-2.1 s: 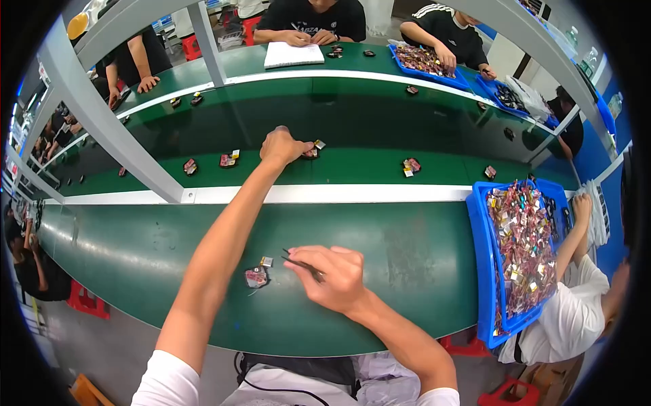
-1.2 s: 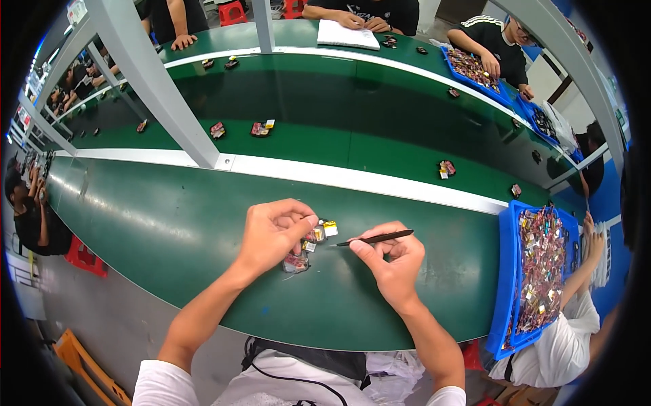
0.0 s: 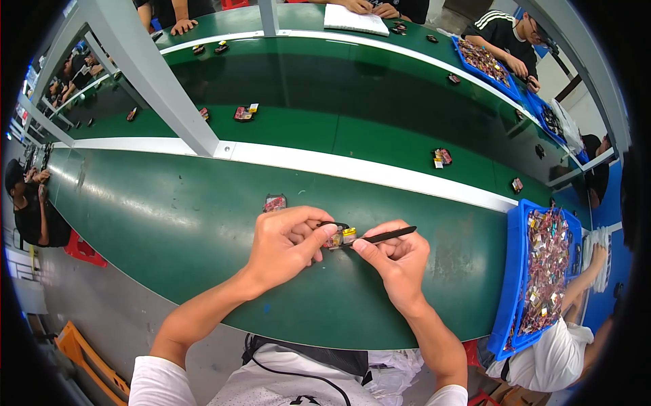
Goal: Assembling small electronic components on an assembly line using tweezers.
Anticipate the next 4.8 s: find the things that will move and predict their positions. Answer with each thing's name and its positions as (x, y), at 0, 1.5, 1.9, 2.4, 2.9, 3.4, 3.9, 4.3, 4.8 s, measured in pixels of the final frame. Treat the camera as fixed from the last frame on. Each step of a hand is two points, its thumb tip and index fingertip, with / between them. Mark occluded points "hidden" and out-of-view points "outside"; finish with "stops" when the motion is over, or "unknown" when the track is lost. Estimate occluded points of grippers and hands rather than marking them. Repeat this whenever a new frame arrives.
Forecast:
black tweezers: (380, 236) (408, 237) (398, 240) (408, 256) (412, 257) (420, 255) (423, 258) (417, 261) (415, 263)
small black module with circuit board and battery: hidden (369, 233) (355, 238) (362, 241) (371, 246) (380, 250) (385, 250) (382, 252) (379, 254)
right hand: (359, 243)/(366, 235) (393, 239)/(403, 233) (379, 246)/(389, 235) (379, 256)/(391, 252) (384, 260)/(398, 255) (394, 259)/(406, 252) (399, 259)/(407, 254) (395, 262)/(406, 256) (389, 264)/(400, 259)

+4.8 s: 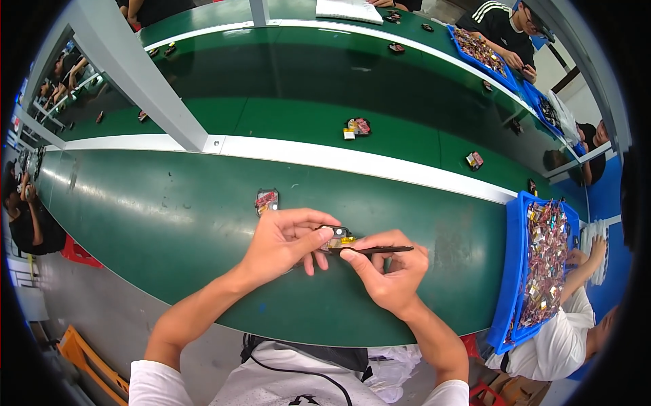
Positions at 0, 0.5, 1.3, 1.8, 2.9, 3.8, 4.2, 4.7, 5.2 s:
black tweezers: (376, 250) (384, 249) (393, 260) (396, 274) (405, 273) (456, 237) (438, 245) (433, 247) (429, 247)
small black module with circuit board and battery: (338, 240) (351, 243) (373, 255) (398, 256) (425, 265) (479, 160) stops
small black module with circuit board and battery: (357, 128) (357, 128) (357, 128) (357, 128) (357, 128) (357, 128) (357, 128) (335, 129) (323, 121)
left hand: (329, 232)/(337, 225) (334, 234)/(342, 227) (346, 235)/(354, 227) (361, 243)/(366, 230) (371, 241)/(373, 234) (398, 121)/(384, 98) (307, 122)/(293, 138) (302, 111)/(287, 133) (294, 111)/(275, 125)
right hand: (348, 250)/(359, 245) (355, 250)/(368, 244) (366, 258)/(378, 254) (376, 266)/(381, 267) (385, 269)/(396, 270) (442, 231)/(455, 228) (422, 242)/(436, 239) (418, 245)/(431, 242) (418, 247)/(430, 245)

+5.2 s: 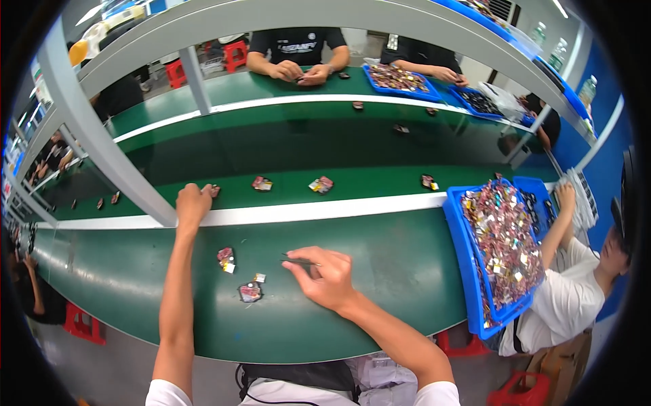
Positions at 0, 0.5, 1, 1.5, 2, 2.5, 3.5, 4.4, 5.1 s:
black tweezers: (299, 261) (299, 263) (321, 242) (319, 269) (318, 265) (323, 260) (343, 275) (360, 270) (374, 277)
small black module with circuit board and battery: (212, 190) (209, 187) (262, 248) (246, 258) (243, 254) (257, 253) (288, 256) (315, 254) (345, 253)
left hand: (209, 185)/(200, 198) (201, 182)/(197, 189) (261, 248)/(263, 246) (278, 265)/(280, 256) (278, 266)/(278, 255) (287, 269)/(286, 257) (301, 263)/(313, 259) (321, 263)/(329, 258) (338, 262)/(345, 260)
right hand: (290, 262)/(297, 259) (290, 262)/(296, 259) (307, 246)/(315, 241) (304, 275)/(311, 265) (301, 272)/(308, 262) (307, 268)/(313, 261) (321, 278)/(330, 274) (341, 276)/(350, 269) (358, 280)/(365, 275)

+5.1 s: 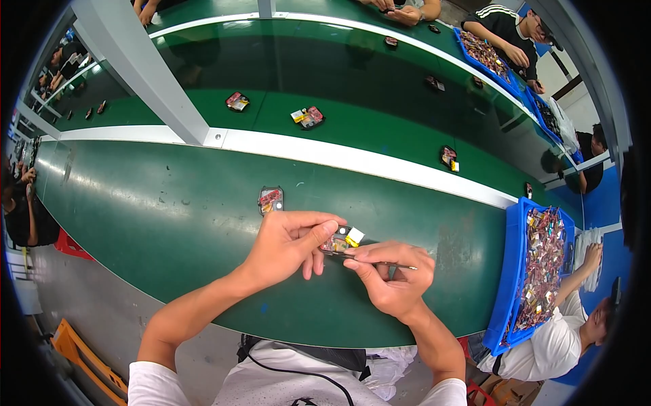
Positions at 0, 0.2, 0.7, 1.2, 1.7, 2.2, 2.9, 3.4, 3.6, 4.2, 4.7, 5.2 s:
black tweezers: (372, 262) (378, 264) (392, 247) (403, 232) (407, 223) (400, 225) (399, 221) (413, 235) (407, 240) (407, 232) (406, 237) (412, 248)
small black module with circuit board and battery: (341, 241) (362, 241) (345, 271) (365, 176) (413, 120) stops
small black module with circuit board and battery: (307, 118) (307, 118) (307, 118) (307, 118) (292, 115) (279, 113) (315, 149) (364, 230) (370, 234) stops
left hand: (333, 226)/(344, 225) (343, 233)/(352, 225) (361, 239)/(368, 232) (348, 165)/(343, 160) (303, 116)/(292, 121) (270, 105)/(264, 116) (301, 137)/(294, 146) (352, 223)/(349, 218) (360, 226)/(359, 218) (362, 230)/(359, 222) (363, 229)/(364, 221) (365, 223)/(371, 222)
right hand: (350, 259)/(362, 256) (356, 259)/(367, 258) (371, 268)/(380, 268) (385, 225)/(399, 224) (389, 220)/(401, 217) (382, 222)/(395, 217) (381, 220)/(391, 215) (392, 237)/(403, 231) (384, 242)/(396, 235) (384, 240)/(393, 231) (385, 243)/(394, 236) (387, 246)/(398, 243)

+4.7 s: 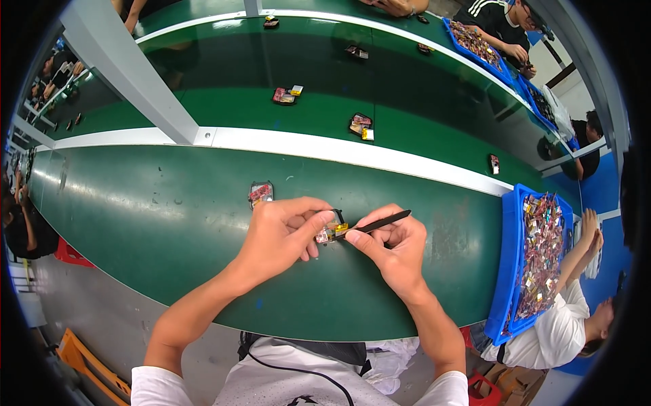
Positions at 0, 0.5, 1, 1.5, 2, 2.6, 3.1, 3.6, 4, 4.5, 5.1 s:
black tweezers: (374, 225) (380, 237) (374, 240) (376, 233) (368, 242) (369, 250) (364, 255) (392, 207) (390, 204) (386, 204) (402, 206)
small black module with circuit board and battery: (332, 226) (334, 223) (332, 223) (331, 222) (331, 222) (337, 221) (335, 223) (357, 113) (331, 110) stops
small black module with circuit board and battery: (361, 126) (361, 126) (361, 126) (361, 126) (361, 126) (361, 126) (361, 126) (361, 126) (361, 126) (287, 129) (342, 224)
left hand: (326, 218)/(328, 210) (326, 212)/(336, 211) (325, 215)/(336, 210) (326, 215)/(332, 207) (328, 218)/(336, 210) (330, 216)/(339, 208) (331, 215)/(338, 208) (362, 108)/(352, 97) (286, 107)/(293, 96) (255, 108)/(254, 110) (322, 205)/(329, 200)
right hand: (351, 233)/(361, 225) (351, 236)/(364, 233) (347, 238)/(360, 235) (348, 236)/(360, 228) (343, 240)/(353, 236) (346, 242)/(354, 243) (349, 245)/(350, 246) (373, 202)/(385, 198) (371, 201)/(384, 196) (371, 201)/(383, 194) (384, 208)/(394, 201)

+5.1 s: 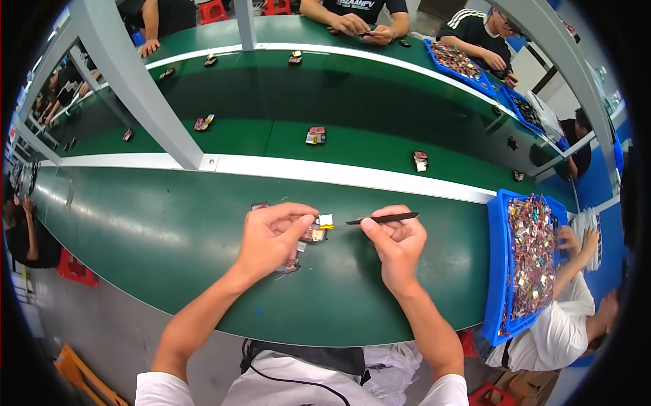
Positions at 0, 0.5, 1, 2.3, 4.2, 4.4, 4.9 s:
black tweezers: (382, 218) (369, 239) (369, 237) (367, 253) (361, 249) (361, 250) (353, 258)
small black module with circuit board and battery: (316, 228) (324, 229) (329, 232) (329, 233) (323, 232) stops
left hand: (308, 220)/(315, 216) (319, 229)/(324, 220) (321, 235)/(329, 221) stops
right hand: (365, 221)/(374, 214) (347, 242)/(357, 235) (346, 243)/(356, 235) (345, 249)/(357, 248) (338, 251)/(347, 246) (338, 251)/(349, 246) (337, 251)/(339, 250)

